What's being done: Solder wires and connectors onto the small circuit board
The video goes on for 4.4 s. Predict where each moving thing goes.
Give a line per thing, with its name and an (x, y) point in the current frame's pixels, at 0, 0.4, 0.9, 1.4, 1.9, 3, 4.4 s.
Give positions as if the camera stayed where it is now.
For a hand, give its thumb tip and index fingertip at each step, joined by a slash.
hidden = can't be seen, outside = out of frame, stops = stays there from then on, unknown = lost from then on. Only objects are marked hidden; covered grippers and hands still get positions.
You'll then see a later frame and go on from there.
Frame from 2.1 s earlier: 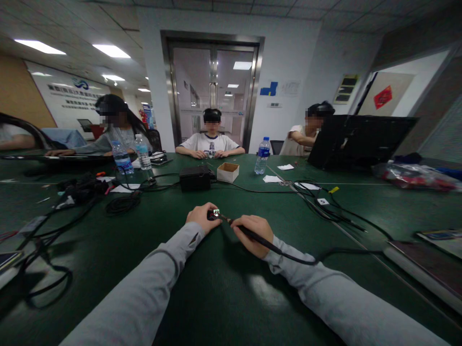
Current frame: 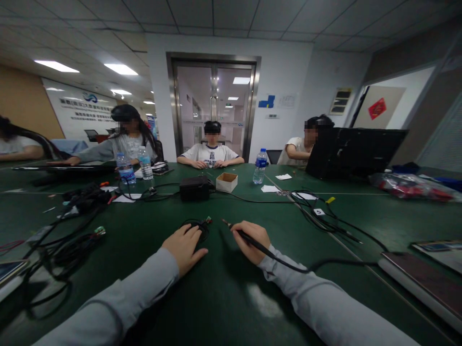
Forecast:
black soldering iron: (249, 238) (247, 238) (243, 241) (239, 243) stops
coiled black cable with small circuit board: (195, 226) (205, 221) (207, 228) stops
left hand: (206, 249)/(203, 234) (211, 223)/(209, 220) (212, 225)/(214, 218) (210, 226)/(213, 220) stops
right hand: (236, 231)/(232, 233) (235, 230)/(232, 234) (233, 235)/(229, 238) (229, 238)/(225, 240) stops

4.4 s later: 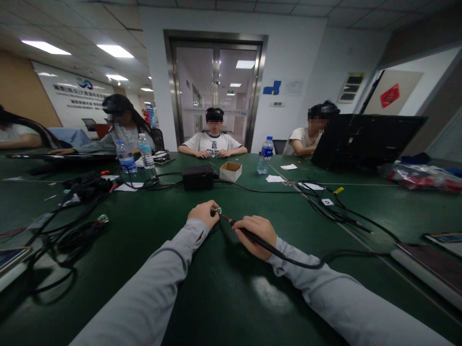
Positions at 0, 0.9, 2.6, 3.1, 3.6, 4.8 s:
black soldering iron: (248, 234) (247, 234) (252, 223) (251, 225) (250, 226) (252, 230)
black cable bundle with small circuit board: (81, 235) (81, 235) (81, 235) (131, 231) (170, 229) (219, 213)
coiled black cable with small circuit board: (214, 219) (213, 218) (183, 215) (119, 205) stops
left hand: (216, 215)/(218, 212) (216, 215)/(219, 212) (189, 228)/(196, 217) unknown
right hand: (237, 229)/(234, 230) (236, 229)/(233, 231) (242, 219)/(237, 218) (241, 221)/(236, 219) (240, 222)/(236, 221) (241, 225)/(236, 226)

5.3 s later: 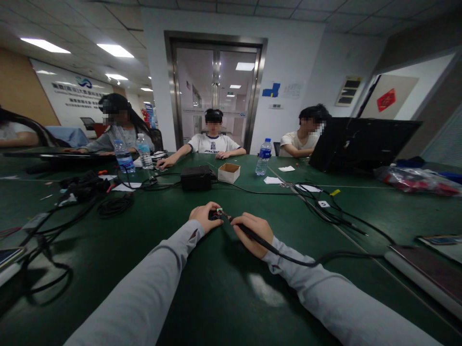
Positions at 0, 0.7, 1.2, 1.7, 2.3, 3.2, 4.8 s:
coiled black cable with small circuit board: (115, 206) (115, 206) (115, 206) (115, 206) (115, 206) (115, 206) (133, 200)
left hand: (221, 222)/(219, 210) (221, 223)/(219, 210) (221, 222)/(219, 211) (221, 222)/(220, 211) (221, 222)/(220, 210) (221, 222)/(220, 210) (160, 211)/(148, 209)

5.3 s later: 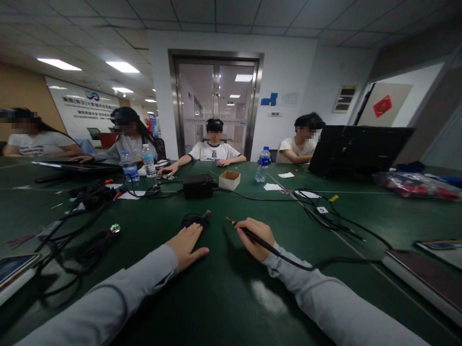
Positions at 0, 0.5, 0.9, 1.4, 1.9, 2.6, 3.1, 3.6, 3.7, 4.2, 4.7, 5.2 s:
coiled black cable with small circuit board: (195, 222) (213, 231) (219, 232) stops
left hand: (206, 248)/(202, 229) (223, 225)/(218, 213) (226, 224)/(224, 219) (221, 223)/(223, 218) stops

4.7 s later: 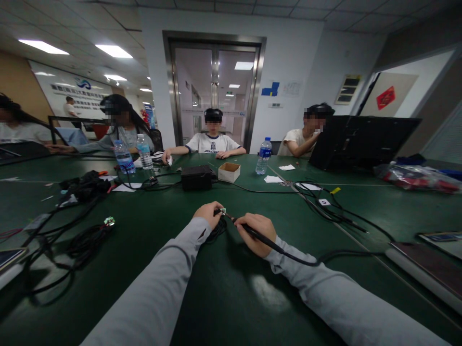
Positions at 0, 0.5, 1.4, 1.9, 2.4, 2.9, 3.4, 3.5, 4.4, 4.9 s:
black cable bundle with small circuit board: (89, 238) (89, 238) (89, 238) (89, 238) (96, 228) (183, 221) (212, 214) stops
coiled black cable with small circuit board: (217, 228) (217, 227) (219, 215) (169, 206) (107, 209) stops
left hand: (219, 214)/(223, 210) (219, 214)/(223, 210) (225, 221)/(220, 204) (179, 218)/(183, 207) (112, 234)/(102, 226) (193, 226)/(175, 207) (217, 220)/(214, 201) (218, 221)/(216, 206) (218, 222)/(217, 211) (217, 222)/(217, 211)
right hand: (239, 224)/(236, 228) (240, 224)/(237, 227) (245, 216)/(242, 219) (245, 217)/(241, 219) (243, 216)/(240, 220) (242, 218)/(238, 221) (241, 220)/(237, 223) (240, 222)/(236, 225) (235, 227)/(230, 228) (236, 226)/(232, 228)

